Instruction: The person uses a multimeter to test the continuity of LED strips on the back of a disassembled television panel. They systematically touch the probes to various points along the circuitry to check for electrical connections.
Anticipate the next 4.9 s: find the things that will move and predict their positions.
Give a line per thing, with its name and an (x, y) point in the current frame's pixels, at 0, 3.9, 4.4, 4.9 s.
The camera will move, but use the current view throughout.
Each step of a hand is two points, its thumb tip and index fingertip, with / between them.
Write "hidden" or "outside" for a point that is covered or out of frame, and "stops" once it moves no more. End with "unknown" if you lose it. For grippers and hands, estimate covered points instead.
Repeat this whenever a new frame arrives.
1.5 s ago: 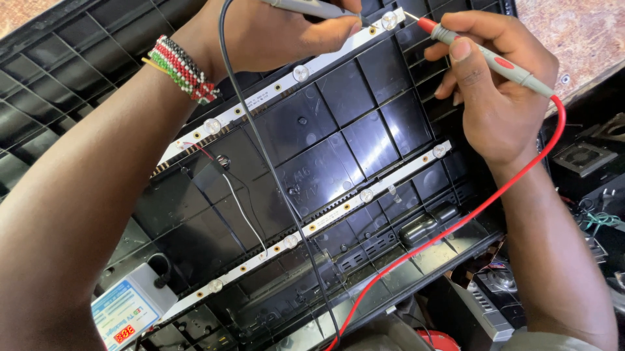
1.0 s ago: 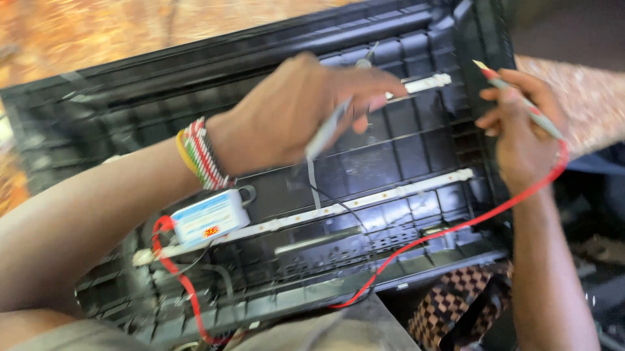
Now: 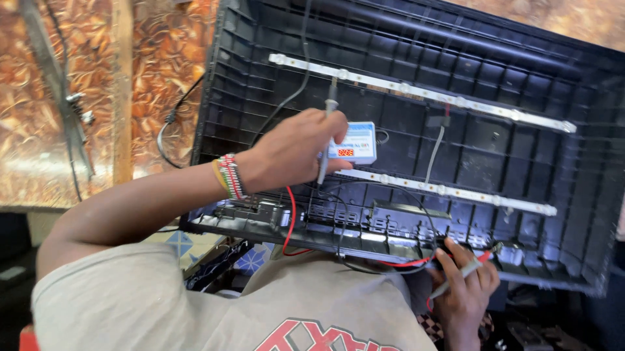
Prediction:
white and blue LED backlight tester: (352, 143) hidden hidden outside
black TV back panel with LED strips: (415, 141) hidden hidden (431, 120)

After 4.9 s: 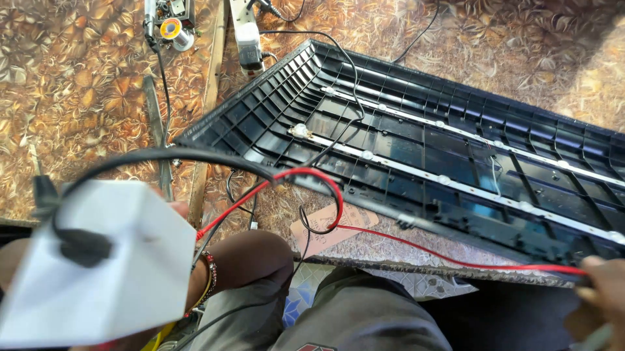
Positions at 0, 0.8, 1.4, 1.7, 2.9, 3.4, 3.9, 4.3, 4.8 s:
grey test probe with red lead: hidden (490, 310) outside hidden hidden hidden hidden outside outside
grey test probe with black lead: hidden (410, 195) (446, 184) (442, 180) (436, 173) (516, 214) outside outside (606, 139)
white and blue LED backlight tester: (103, 263) (434, 205) (459, 188) (458, 183) (442, 183) (437, 185) stops
black TV back panel with LED strips: (449, 161) (487, 191) (484, 192) (484, 192) (484, 192) (484, 192) (484, 192) (483, 197) (480, 191)
left hand: (162, 242)/(38, 250) (447, 234)/(420, 207) (466, 214)/(448, 191) (468, 212)/(447, 187) (438, 206)/(442, 184) (564, 229)/(544, 192) (599, 244)/outside outside outside/(620, 148)
right hand: (575, 284)/(588, 288) (461, 311)/(472, 301) outside unknown

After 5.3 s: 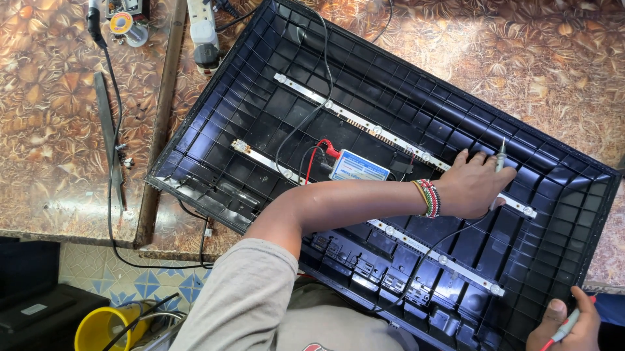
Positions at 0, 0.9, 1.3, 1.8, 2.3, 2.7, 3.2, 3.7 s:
grey test probe with red lead: (570, 322) (566, 323) (566, 323) (559, 319) (549, 322) (556, 324) (568, 325) (568, 323)
black TV back panel with LED strips: (386, 183) (384, 183) (383, 183) (372, 183) (364, 187) (371, 186) (384, 188) (383, 187)
left hand: (502, 200)/(506, 178) (509, 204)/(500, 184) (507, 203)/(501, 183) (500, 203)/(497, 183) (486, 195)/(494, 189) (492, 192)/(499, 189) (489, 196)/(503, 182) (487, 197)/(502, 181)
right hand: (559, 294)/(576, 290) (557, 292)/(575, 289) (557, 293)/(576, 289) (547, 295)/(566, 287) (538, 297)/(557, 289) (543, 302)/(562, 291) (553, 293)/(574, 292) (553, 293)/(574, 290)

